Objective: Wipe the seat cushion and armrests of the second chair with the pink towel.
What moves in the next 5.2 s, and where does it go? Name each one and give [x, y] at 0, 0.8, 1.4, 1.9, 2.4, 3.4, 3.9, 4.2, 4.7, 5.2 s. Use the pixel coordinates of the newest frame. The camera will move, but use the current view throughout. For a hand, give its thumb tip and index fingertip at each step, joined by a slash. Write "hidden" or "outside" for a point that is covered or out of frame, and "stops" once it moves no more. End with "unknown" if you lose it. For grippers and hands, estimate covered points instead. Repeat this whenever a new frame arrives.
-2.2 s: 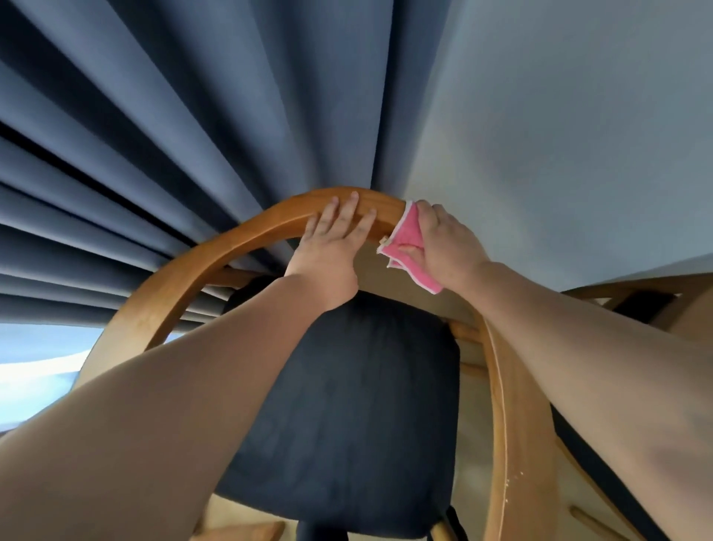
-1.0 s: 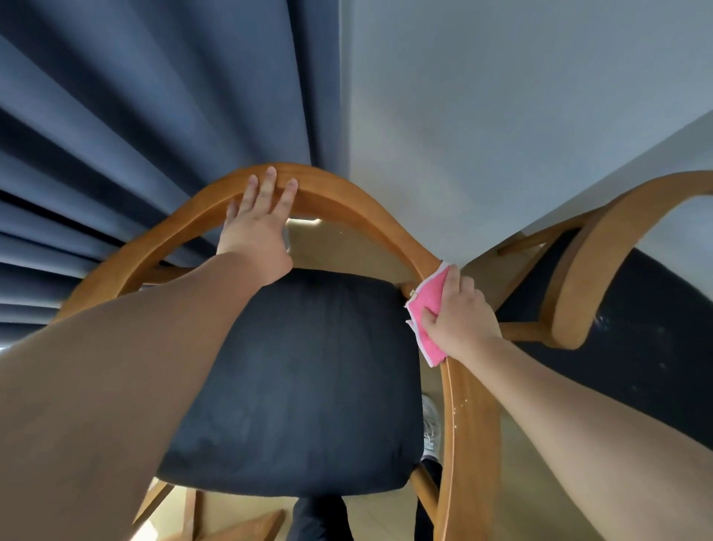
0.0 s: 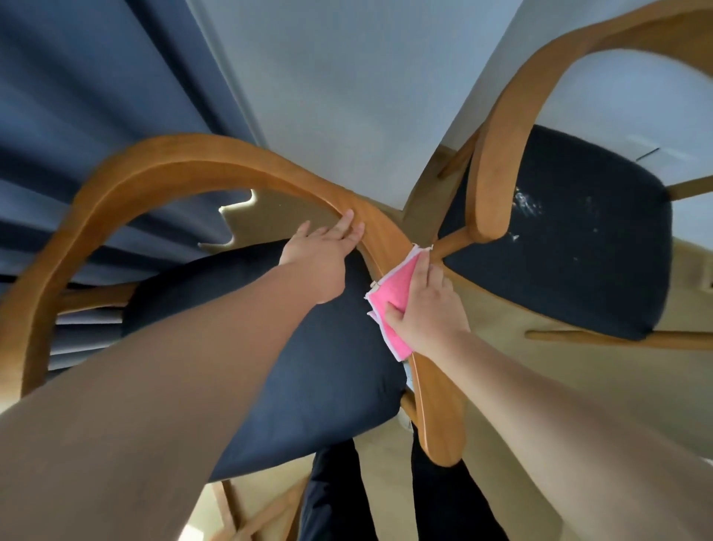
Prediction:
pink towel: [397, 301] [420, 353] [442, 494] outside outside [104, 303] [104, 220] [112, 212] [242, 178] [275, 185]
left hand: [321, 272]/[361, 218] [312, 451]/[313, 385] outside outside outside [57, 397]/[5, 359] [88, 360]/[4, 343] [98, 353]/[6, 340] [101, 357]/[11, 341] [105, 355]/[9, 341]
right hand: [384, 297]/[427, 247] [406, 351]/[453, 302] [462, 498]/[447, 461] outside outside [131, 286]/[86, 287] [158, 219]/[119, 233] [157, 218]/[117, 229] [268, 196]/[239, 191] [300, 199]/[270, 196]

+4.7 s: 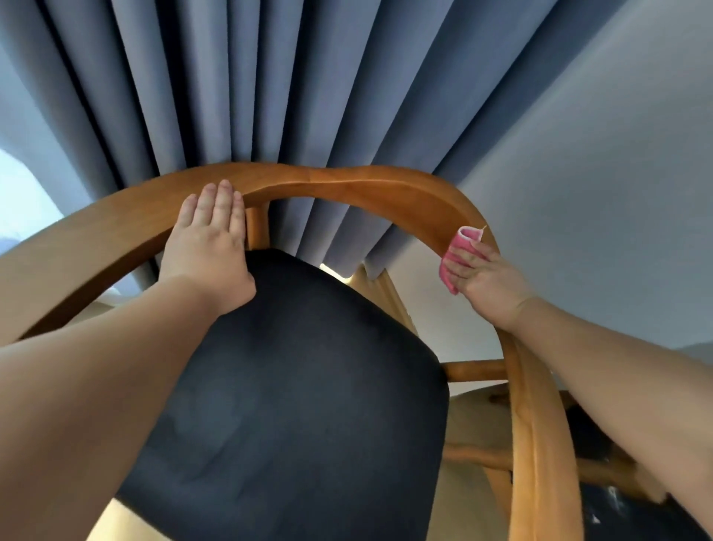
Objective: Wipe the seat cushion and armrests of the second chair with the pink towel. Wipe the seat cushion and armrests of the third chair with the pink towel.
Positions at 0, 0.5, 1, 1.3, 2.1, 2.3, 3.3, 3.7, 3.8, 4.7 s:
pink towel: [460, 257] [477, 282] [370, 199] [425, 233] [555, 325] hidden hidden hidden hidden outside
left hand: [253, 261]/[237, 185] [256, 262]/[234, 184] [259, 263]/[235, 184] [254, 266]/[234, 186] [402, 275]/[400, 221] unknown
right hand: [467, 284]/[443, 262] [488, 308]/[461, 285] [390, 221]/[362, 203] [434, 254]/[413, 238] [570, 310]/[546, 276] unknown

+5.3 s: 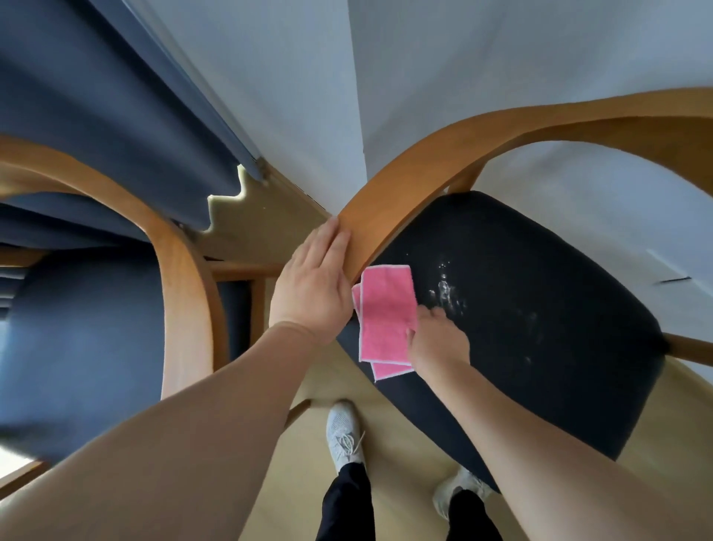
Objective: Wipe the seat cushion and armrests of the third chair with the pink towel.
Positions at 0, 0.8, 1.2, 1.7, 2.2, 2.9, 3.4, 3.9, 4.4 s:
pink towel: [387, 320] [372, 320] [378, 308] [401, 274] [394, 338] [435, 237] [447, 338] [477, 246] [489, 246]
left hand: [343, 263]/[342, 231] [345, 270]/[354, 233] [350, 267]/[354, 232] [344, 272]/[354, 232] [400, 226]/[412, 182] [394, 228]/[406, 188] [409, 236]/[421, 188] [402, 242]/[412, 193] [402, 243]/[415, 193]
right hand: [414, 328]/[418, 310] [345, 329]/[355, 286] [353, 301]/[366, 270] [381, 265]/[396, 238] [374, 340]/[392, 309] [416, 224]/[430, 200] [427, 331]/[453, 308] [459, 232]/[488, 213] [473, 228]/[500, 208]

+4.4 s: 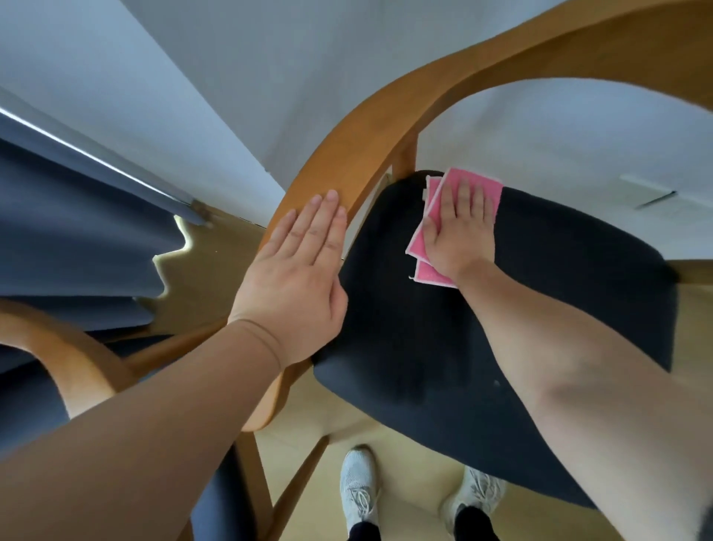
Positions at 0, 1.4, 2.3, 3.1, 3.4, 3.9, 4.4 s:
pink towel: [455, 226] [508, 228] [493, 399] [564, 273] [571, 258] [561, 428] [584, 420]
left hand: [342, 268]/[339, 202] [353, 304]/[362, 297] [401, 327]/[427, 297] [430, 382]/[434, 336] [422, 380]/[434, 336] [416, 382]/[435, 337] [442, 415]/[471, 377]
right hand: [430, 212]/[453, 181] [497, 198]/[516, 181] [470, 392]/[495, 365] [546, 258]/[564, 225] [560, 239]/[576, 209] [541, 418]/[571, 390] [577, 393]/[607, 370]

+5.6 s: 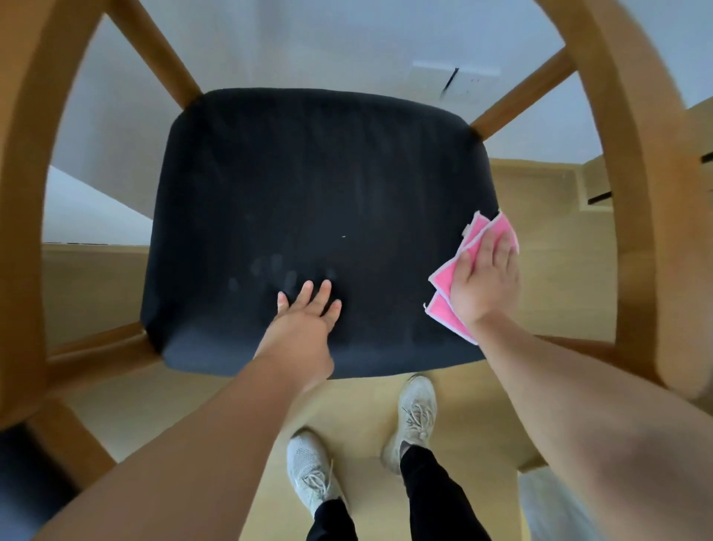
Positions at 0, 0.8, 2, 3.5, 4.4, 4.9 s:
pink towel: [474, 274] [323, 287] hidden outside outside outside
left hand: [316, 346]/[338, 291] [191, 404]/[212, 352] unknown
right hand: [472, 253]/[495, 233] [292, 277]/[309, 236] unknown

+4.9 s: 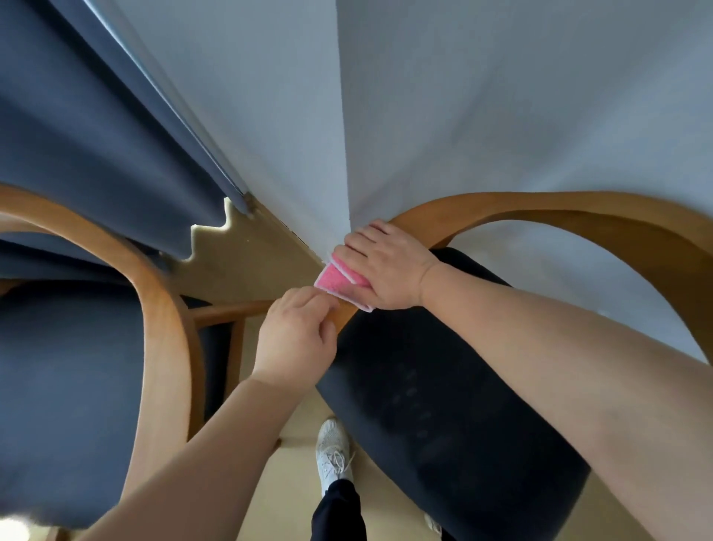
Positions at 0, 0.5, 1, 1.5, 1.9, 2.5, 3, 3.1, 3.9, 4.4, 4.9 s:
pink towel: [344, 281] [435, 218] [475, 209] [476, 208] [585, 204] [635, 210] [645, 215] [641, 214] [709, 260] outside outside
left hand: [319, 320]/[332, 314] [388, 272]/[389, 263] [390, 278]/[397, 247] [389, 275]/[398, 245] [390, 275]/[398, 247] [393, 273]/[399, 244] [532, 243]/[565, 197] [566, 237]/[607, 188] [560, 250]/[609, 190] [560, 254]/[608, 193] [683, 310]/outside
right hand: [338, 285]/[342, 248] [433, 218]/[441, 191] [473, 222]/[472, 173] [476, 231]/[479, 184] [582, 223]/[610, 192] [625, 233]/[662, 198] [652, 213]/[657, 182] [650, 214]/[655, 184] [691, 272]/outside [711, 328]/outside [712, 361]/outside

